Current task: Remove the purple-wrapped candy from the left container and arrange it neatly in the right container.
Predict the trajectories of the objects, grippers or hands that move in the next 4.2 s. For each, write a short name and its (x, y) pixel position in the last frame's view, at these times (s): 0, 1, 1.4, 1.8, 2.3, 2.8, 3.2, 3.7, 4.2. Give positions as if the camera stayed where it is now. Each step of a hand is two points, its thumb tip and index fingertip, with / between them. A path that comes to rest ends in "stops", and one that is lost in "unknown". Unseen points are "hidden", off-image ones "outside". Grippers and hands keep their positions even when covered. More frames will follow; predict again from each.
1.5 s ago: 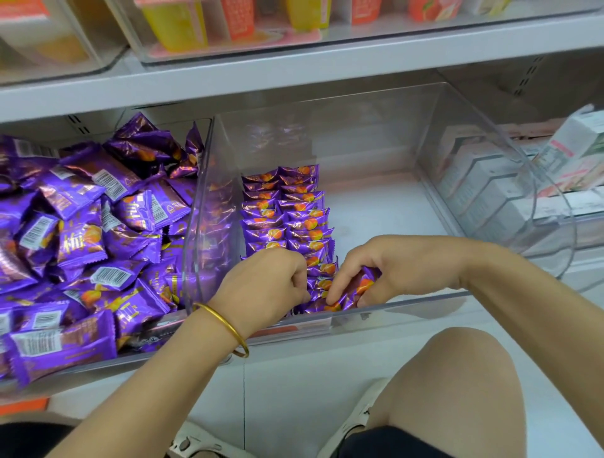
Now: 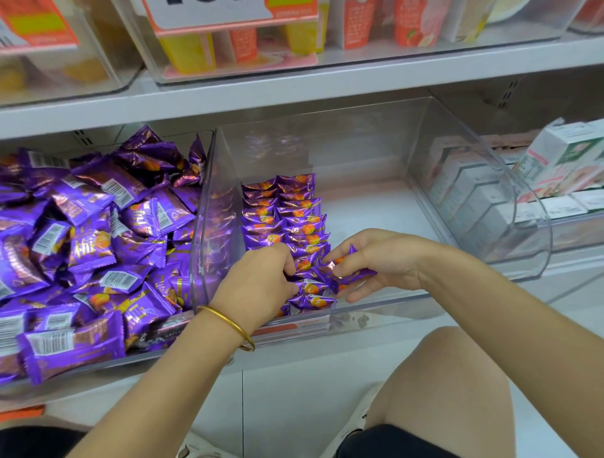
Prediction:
purple-wrapped candy: (345, 270) (348, 264) (346, 183) (327, 184) (327, 180) hidden hidden hidden hidden
bunch of purple-wrapped candies: hidden hidden hidden hidden hidden hidden hidden (154, 157) (134, 176)
left hand: (295, 281)/(293, 269) (278, 246)/(300, 230) (315, 214)/(300, 192) (315, 216)/(301, 192) (319, 211)/(307, 186) (105, 232)/(131, 209) (79, 237)/(94, 217) (85, 237)/(98, 216) (81, 237)/(85, 203)
right hand: (333, 277)/(320, 272) (343, 268)/(335, 261) (346, 196)/(346, 181) (343, 205)/(341, 190) (334, 181)/(344, 163) (160, 203)/(172, 157) (155, 177)/(121, 129) (158, 171)/(151, 140) (140, 188)/(150, 161)

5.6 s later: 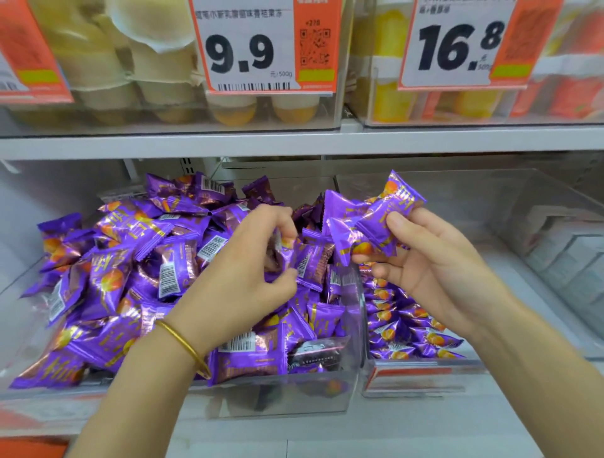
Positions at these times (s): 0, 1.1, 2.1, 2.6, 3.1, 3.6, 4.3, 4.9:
bunch of purple-wrapped candies: (368, 219) (366, 224) (384, 211) (372, 212) (372, 229) (407, 235) (487, 248) (449, 261)
left hand: (296, 268)/(298, 242) (331, 215)/(341, 208) (386, 220)/(369, 190) (364, 241)/(361, 194) (354, 235)/(367, 199) (431, 270)/(420, 202) (500, 267)/(460, 207) (415, 249)/(409, 231)
right hand: (387, 223)/(373, 219) (406, 228)/(383, 214) (406, 214)/(393, 203) (406, 228)/(391, 199) (406, 253)/(395, 174) (421, 282)/(429, 226) (493, 267)/(509, 244) (445, 266)/(457, 248)

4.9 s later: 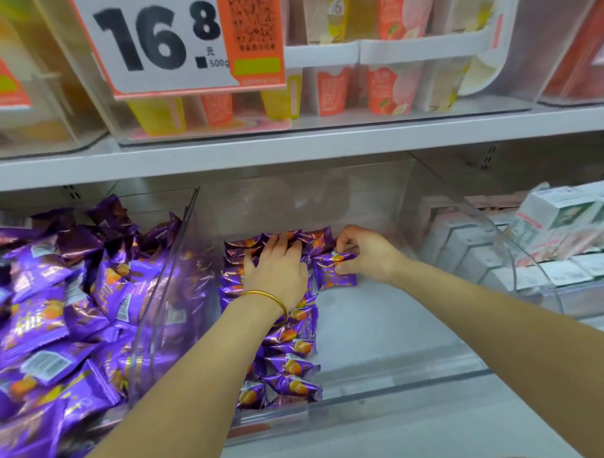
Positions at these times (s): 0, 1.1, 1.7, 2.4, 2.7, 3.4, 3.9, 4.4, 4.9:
bunch of purple-wrapped candies: (335, 267) (332, 268) (333, 273) (337, 266) (330, 262) (322, 262) stops
bunch of purple-wrapped candies: hidden hidden hidden hidden hidden hidden hidden (111, 278) (77, 246)
left hand: (301, 257)/(300, 236) (313, 255)/(320, 238) (324, 257)/(325, 256) (323, 246)/(312, 243) (311, 247)/(309, 232) (303, 253)/(301, 238) (40, 290)/(70, 261) (52, 278)/(15, 225) (73, 262)/(70, 239)
right hand: (336, 271)/(341, 252) (334, 276)/(337, 252) (347, 276)/(348, 258) (350, 281)/(354, 264) (326, 283)/(337, 264) (335, 268)/(347, 245) (138, 279)/(116, 263) (87, 293)/(125, 270) (65, 270)/(86, 248)

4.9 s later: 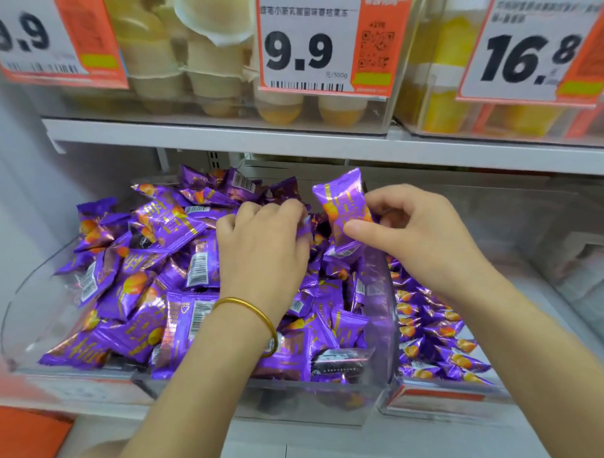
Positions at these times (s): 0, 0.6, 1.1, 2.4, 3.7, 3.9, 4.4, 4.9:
bunch of purple-wrapped candies: (343, 210) (367, 229) (346, 230) (428, 229) (491, 303) (487, 304) stops
left hand: (309, 223)/(303, 204) (326, 184)/(349, 213) (321, 193)/(318, 197) (411, 240)/(399, 201) (436, 255)/(450, 234) (433, 255)/(448, 234) (432, 253)/(446, 235) (382, 228)/(405, 209)
right hand: (334, 226)/(343, 212) (375, 252)/(373, 234) (383, 245)/(380, 232) (454, 269)/(414, 198) (493, 322)/(491, 285) (487, 322)/(477, 280) (475, 333)/(483, 284) (464, 282)/(462, 230)

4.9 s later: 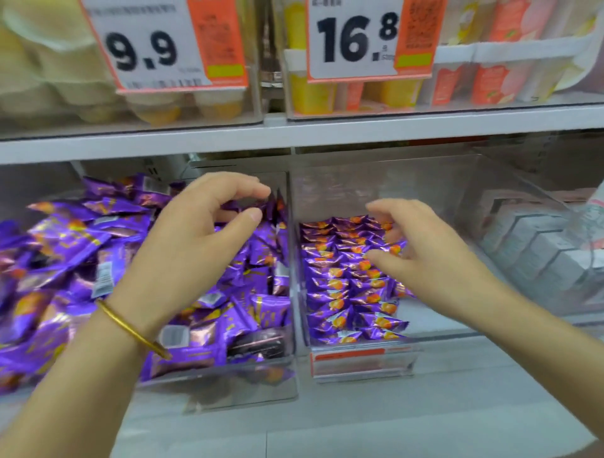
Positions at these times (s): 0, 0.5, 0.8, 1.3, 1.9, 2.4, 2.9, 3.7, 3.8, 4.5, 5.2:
bunch of purple-wrapped candies: hidden hidden (178, 306) (175, 258) (184, 245) (302, 212) (428, 290) (413, 288) (410, 287) stops
left hand: (264, 213)/(280, 192) (162, 349)/(180, 324) (174, 357)/(169, 330) (136, 277)/(114, 266) (199, 268)/(181, 217) (288, 240)/(267, 185) (348, 233)/(361, 208) (349, 239)/(362, 217) (348, 238)/(361, 218) (336, 229)/(351, 211) (166, 314)/(181, 283)
right hand: (367, 250)/(362, 203) (219, 314)/(173, 292) (228, 303)/(180, 302) (232, 240)/(224, 234) (221, 234)/(204, 228) (313, 239)/(305, 191) (431, 309)/(415, 280) (412, 306)/(413, 265) (405, 305)/(411, 261) (414, 274)/(425, 239) (189, 334)/(209, 275)

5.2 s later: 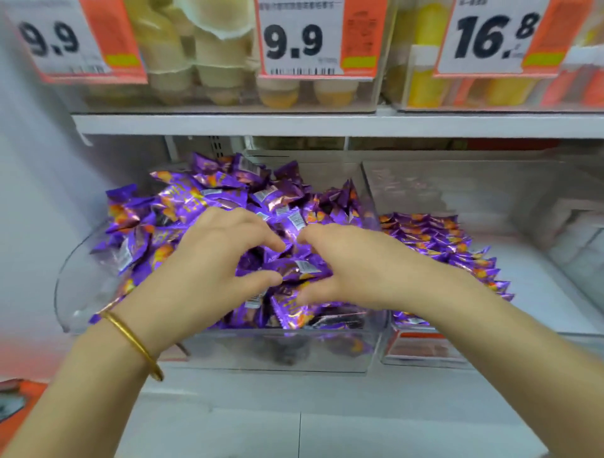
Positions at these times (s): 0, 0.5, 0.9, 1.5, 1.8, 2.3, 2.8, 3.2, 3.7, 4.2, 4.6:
bunch of purple-wrapped candies: (300, 271) (297, 267) (305, 239) (239, 200) (240, 205) (332, 210) (497, 223) (529, 304) (506, 309) (503, 310) (519, 313)
left hand: (286, 274)/(285, 252) (292, 260)/(292, 247) (280, 222)/(287, 214) (234, 190)/(230, 171) (236, 194)/(237, 177) (310, 188)/(322, 185) (500, 237)/(466, 200) (452, 221)/(452, 206) (454, 221)/(455, 207) (443, 222)/(452, 209) (380, 197)/(406, 184)
right hand: (289, 298)/(303, 249) (303, 311)/(293, 236) (306, 260)/(316, 200) (297, 266)/(276, 222) (308, 222)/(301, 192) (343, 232)/(347, 212) (480, 269)/(468, 203) (527, 332)/(506, 290) (503, 324)/(483, 292) (499, 336)/(490, 294) (485, 256)/(490, 243)

